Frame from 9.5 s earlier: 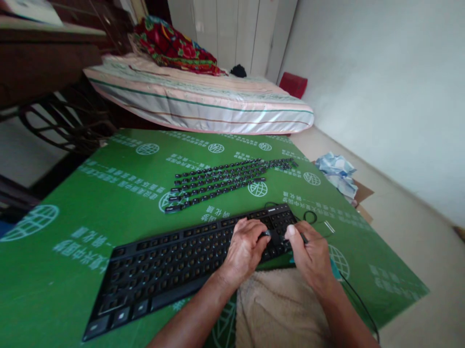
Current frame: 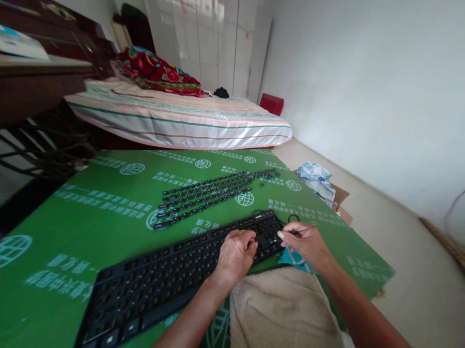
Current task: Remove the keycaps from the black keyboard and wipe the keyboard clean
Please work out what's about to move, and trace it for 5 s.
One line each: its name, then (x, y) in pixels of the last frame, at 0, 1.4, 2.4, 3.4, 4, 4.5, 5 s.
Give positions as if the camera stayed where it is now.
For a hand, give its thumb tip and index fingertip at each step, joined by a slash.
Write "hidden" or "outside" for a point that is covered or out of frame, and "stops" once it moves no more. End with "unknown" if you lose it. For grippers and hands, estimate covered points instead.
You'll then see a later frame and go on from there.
black keycap puller with wire loop: (294, 233) (284, 231) (281, 233) (280, 233) (287, 234) (287, 238) (285, 235)
left hand: (253, 244)/(258, 243) (262, 259)/(265, 256) (263, 259)/(265, 256) (268, 244)/(273, 236) (270, 242)/(272, 236) (265, 241)/(271, 239) (262, 236)/(267, 231)
right hand: (278, 232)/(282, 237) (279, 239)/(272, 242) (271, 238)/(270, 242) (270, 226)/(270, 238) (277, 225)/(274, 237) (275, 229)/(272, 242) (274, 226)/(273, 238)

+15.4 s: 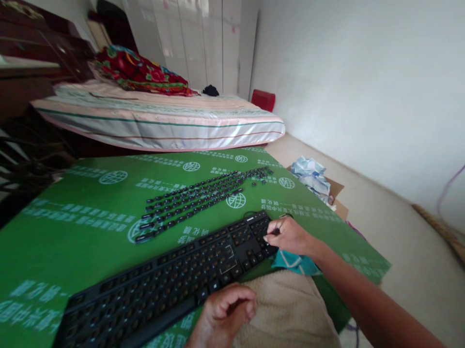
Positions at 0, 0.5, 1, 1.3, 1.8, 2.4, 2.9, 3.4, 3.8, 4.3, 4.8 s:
black keycap puller with wire loop: (276, 231) (276, 231) (275, 231) (275, 235) (280, 238) (287, 238) (301, 232) (306, 248) (294, 250) (305, 253) (325, 242)
teal cloth with white stripes: (294, 261) (294, 261) (294, 261) (294, 261) (294, 261) (294, 261) (294, 261) (286, 251) (282, 256) (293, 257) (307, 255)
black keycap: hidden hidden hidden hidden hidden (267, 237) (262, 234) (257, 228) (261, 228) (262, 239) (276, 274)
left hand: (255, 303)/(258, 309) (255, 304)/(259, 313) (255, 312)/(259, 329) (260, 279)/(266, 286) (264, 245)/(271, 244) (263, 240)/(269, 244) (263, 236)/(267, 232) (261, 231)/(261, 225) (265, 230)/(266, 228) (266, 242)/(268, 239) (274, 279)/(283, 282)
right hand: (267, 238)/(271, 243) (267, 236)/(270, 240) (267, 237)/(269, 238) (269, 238)/(271, 239) (273, 239)/(277, 242) (272, 234)/(280, 242) (292, 223)/(289, 234) (295, 238)/(289, 233) (289, 247)/(285, 236) (306, 258)/(298, 257) (311, 238)/(310, 242)

